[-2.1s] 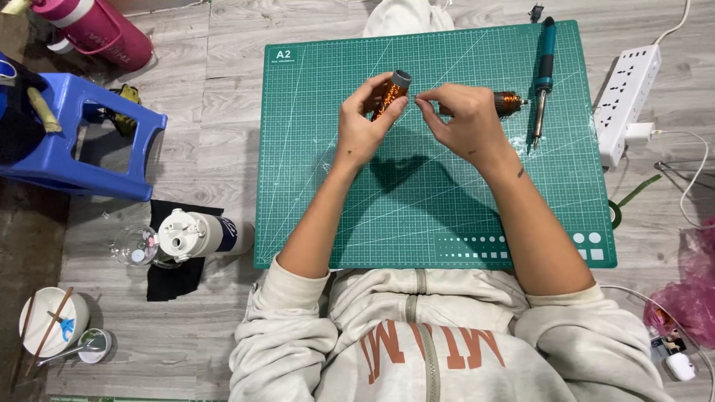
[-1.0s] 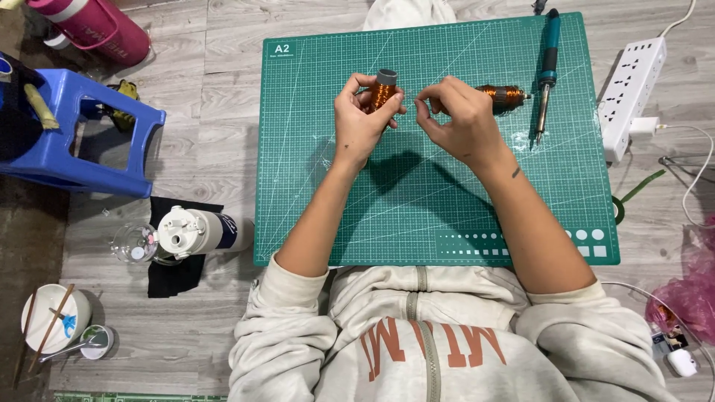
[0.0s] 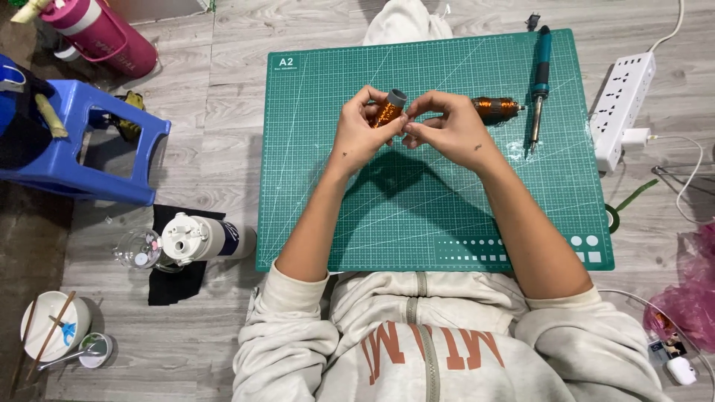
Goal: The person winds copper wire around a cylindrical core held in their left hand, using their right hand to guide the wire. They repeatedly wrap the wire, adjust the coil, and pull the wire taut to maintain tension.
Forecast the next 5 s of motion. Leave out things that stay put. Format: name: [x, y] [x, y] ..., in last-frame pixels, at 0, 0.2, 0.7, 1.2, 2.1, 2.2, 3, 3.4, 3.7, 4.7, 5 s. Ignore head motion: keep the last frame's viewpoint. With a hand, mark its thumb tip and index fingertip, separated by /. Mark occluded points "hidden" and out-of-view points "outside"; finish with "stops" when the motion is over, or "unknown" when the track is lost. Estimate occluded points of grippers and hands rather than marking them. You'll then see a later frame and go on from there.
grey tube wound with copper wire: [387, 113] [382, 110] [379, 110] [378, 115] [382, 122] [383, 125] [382, 130] [396, 152] [379, 127] [377, 108] [375, 106]
left hand: [403, 121]/[394, 103] [398, 117]/[390, 100] [394, 118]/[387, 102] [383, 126]/[381, 104] [388, 134]/[387, 106] [387, 138]/[387, 112] [386, 143]/[385, 117] [399, 164]/[405, 138] [384, 137]/[381, 113] [381, 113]/[391, 99] [378, 104]/[387, 93]
right hand: [411, 128]/[407, 113] [409, 122]/[410, 104] [414, 131]/[404, 99] [414, 133]/[403, 132] [414, 137]/[404, 142] [412, 138]/[405, 145] [409, 145]/[401, 153] [418, 125]/[408, 134] [407, 146]/[397, 155] [416, 123]/[411, 94] [416, 115]/[415, 114]

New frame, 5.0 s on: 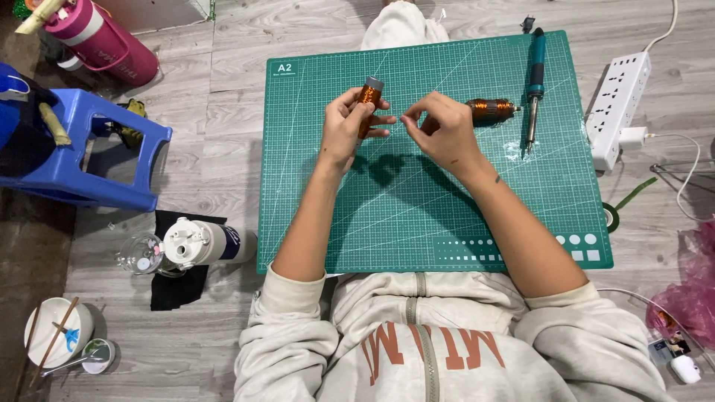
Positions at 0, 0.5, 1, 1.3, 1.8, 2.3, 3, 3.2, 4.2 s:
grey tube wound with copper wire: [368, 106] [369, 113] [380, 114] [383, 115] [377, 111] [377, 112] [373, 111] stops
left hand: [371, 104]/[380, 93] [371, 100]/[384, 92] [383, 113]/[396, 100] [386, 118]/[398, 102] [382, 114]/[391, 99] [383, 117]/[392, 101] [378, 112]/[387, 96] stops
right hand: [408, 115]/[407, 113] [408, 119]/[406, 113] [404, 122]/[398, 110] [412, 120]/[408, 129] [415, 120]/[402, 111] [410, 118]/[403, 119] stops

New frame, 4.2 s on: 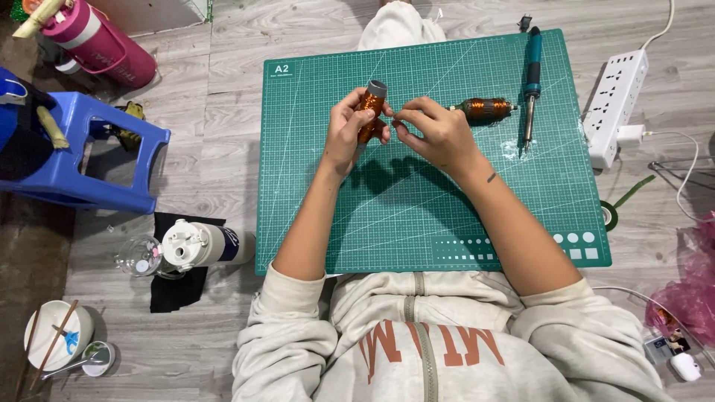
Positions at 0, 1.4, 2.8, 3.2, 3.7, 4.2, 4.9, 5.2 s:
grey tube wound with copper wire: [370, 109] [332, 98] [369, 119] [356, 110] [378, 141] [385, 139] [392, 151] [362, 123]
left hand: [373, 109]/[384, 96] [334, 90]/[343, 83] [375, 128]/[383, 113] [364, 118]/[363, 101] [386, 152]/[383, 130] [396, 149]/[390, 129] [400, 163]/[397, 142] [372, 134]/[362, 116]
right hand: [399, 119]/[399, 117] [405, 125]/[393, 132] [392, 135]/[388, 112] [390, 138]/[382, 112] [400, 130]/[396, 131] [406, 135]/[394, 137] [412, 121]/[402, 129] [387, 147]/[385, 155]

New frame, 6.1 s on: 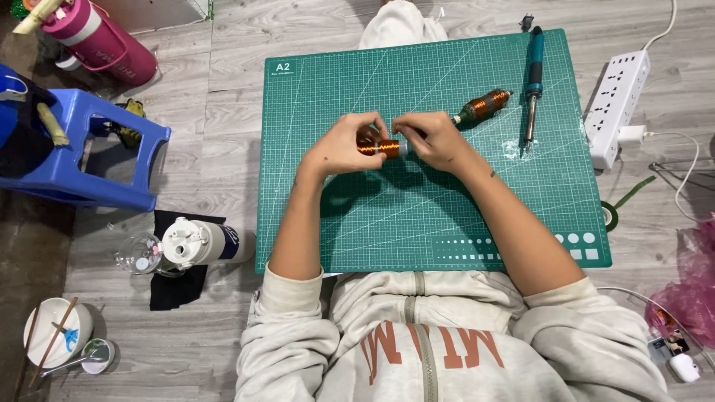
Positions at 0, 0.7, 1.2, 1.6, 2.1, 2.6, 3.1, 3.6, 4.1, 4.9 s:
grey tube wound with copper wire: [379, 147] [378, 129] [400, 146] [399, 139] [400, 142] [378, 132] [316, 100] [302, 96] [355, 117] [384, 144]
motor armature with copper windings: [484, 107] [476, 110] [469, 108] [465, 106] [462, 118] [475, 105] [476, 104] [482, 105] stops
left hand: [386, 160]/[385, 142] [385, 137]/[377, 121] [407, 157]/[406, 136] [404, 152]/[410, 129] [403, 154]/[408, 138] [383, 142]/[391, 121] [322, 113]/[323, 82] [311, 111]/[309, 71] [367, 127]/[368, 98] [393, 155]/[386, 132]
right hand: [402, 123]/[391, 128] [400, 139]/[401, 142] [416, 128]/[414, 124] [422, 127]/[422, 121] [491, 120]/[463, 101] [487, 112]/[483, 95] [485, 111]/[486, 93] [446, 111]/[441, 52] [382, 135]/[376, 148] [404, 152]/[399, 163]

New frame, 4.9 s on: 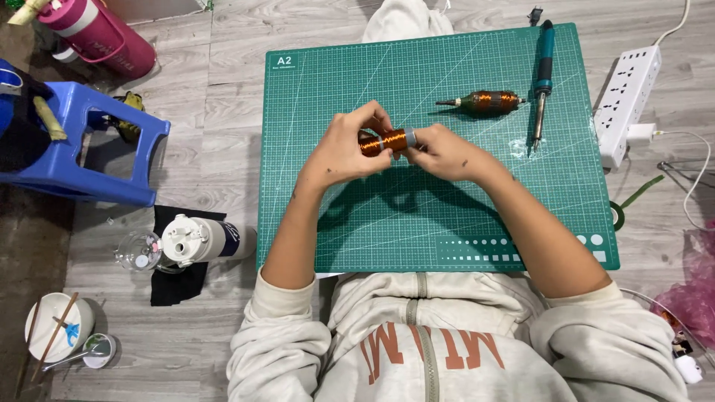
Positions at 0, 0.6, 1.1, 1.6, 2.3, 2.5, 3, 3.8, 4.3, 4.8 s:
grey tube wound with copper wire: [385, 142] [386, 141] [380, 134] [398, 155] [394, 157] [395, 154] [394, 155] [378, 136] [389, 158] [378, 124]
left hand: [395, 153]/[388, 130] [394, 154]/[389, 133] [393, 145]/[386, 117] [400, 167]/[404, 142] [397, 169]/[397, 147] [405, 167]/[400, 142] [396, 168]/[396, 144] [380, 149]/[380, 128] [396, 171]/[401, 148] [387, 135]/[387, 110]
right hand: [407, 149]/[401, 161] [415, 140]/[407, 144] [407, 146]/[399, 152] [420, 121]/[410, 127] [414, 131]/[412, 141] [415, 139]/[404, 142] [419, 128]/[409, 137] [409, 146]/[405, 148] [413, 139]/[408, 139] [410, 141]/[404, 145]

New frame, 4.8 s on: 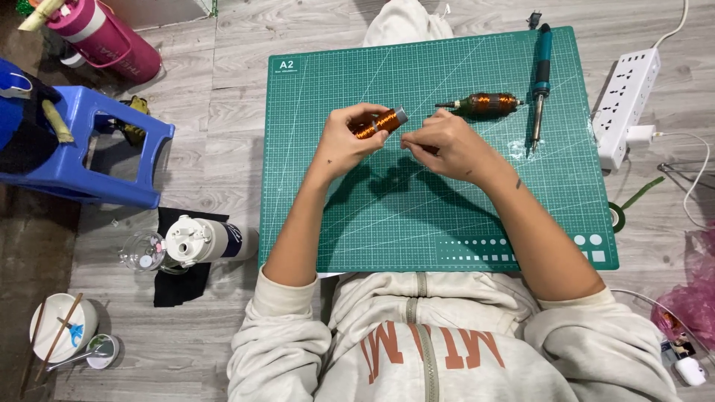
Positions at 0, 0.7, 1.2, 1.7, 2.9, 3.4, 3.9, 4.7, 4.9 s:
grey tube wound with copper wire: [379, 125] [387, 153] [380, 128] [361, 106] [369, 109] [380, 113] stops
left hand: [387, 135]/[388, 111] [388, 168]/[399, 140] [390, 141]/[394, 112] [362, 110]/[366, 86] [370, 108]/[375, 88] [382, 116]/[385, 91] [382, 120]/[385, 94] [381, 114]/[381, 88] [381, 116]/[382, 88]
right hand: [410, 142]/[404, 145] [412, 133]/[405, 134] [418, 121]/[411, 106] [416, 120]/[409, 99] [403, 142]/[396, 119] [419, 116]/[404, 99] [427, 118]/[406, 97] [423, 108]/[417, 123] [437, 96]/[429, 111]

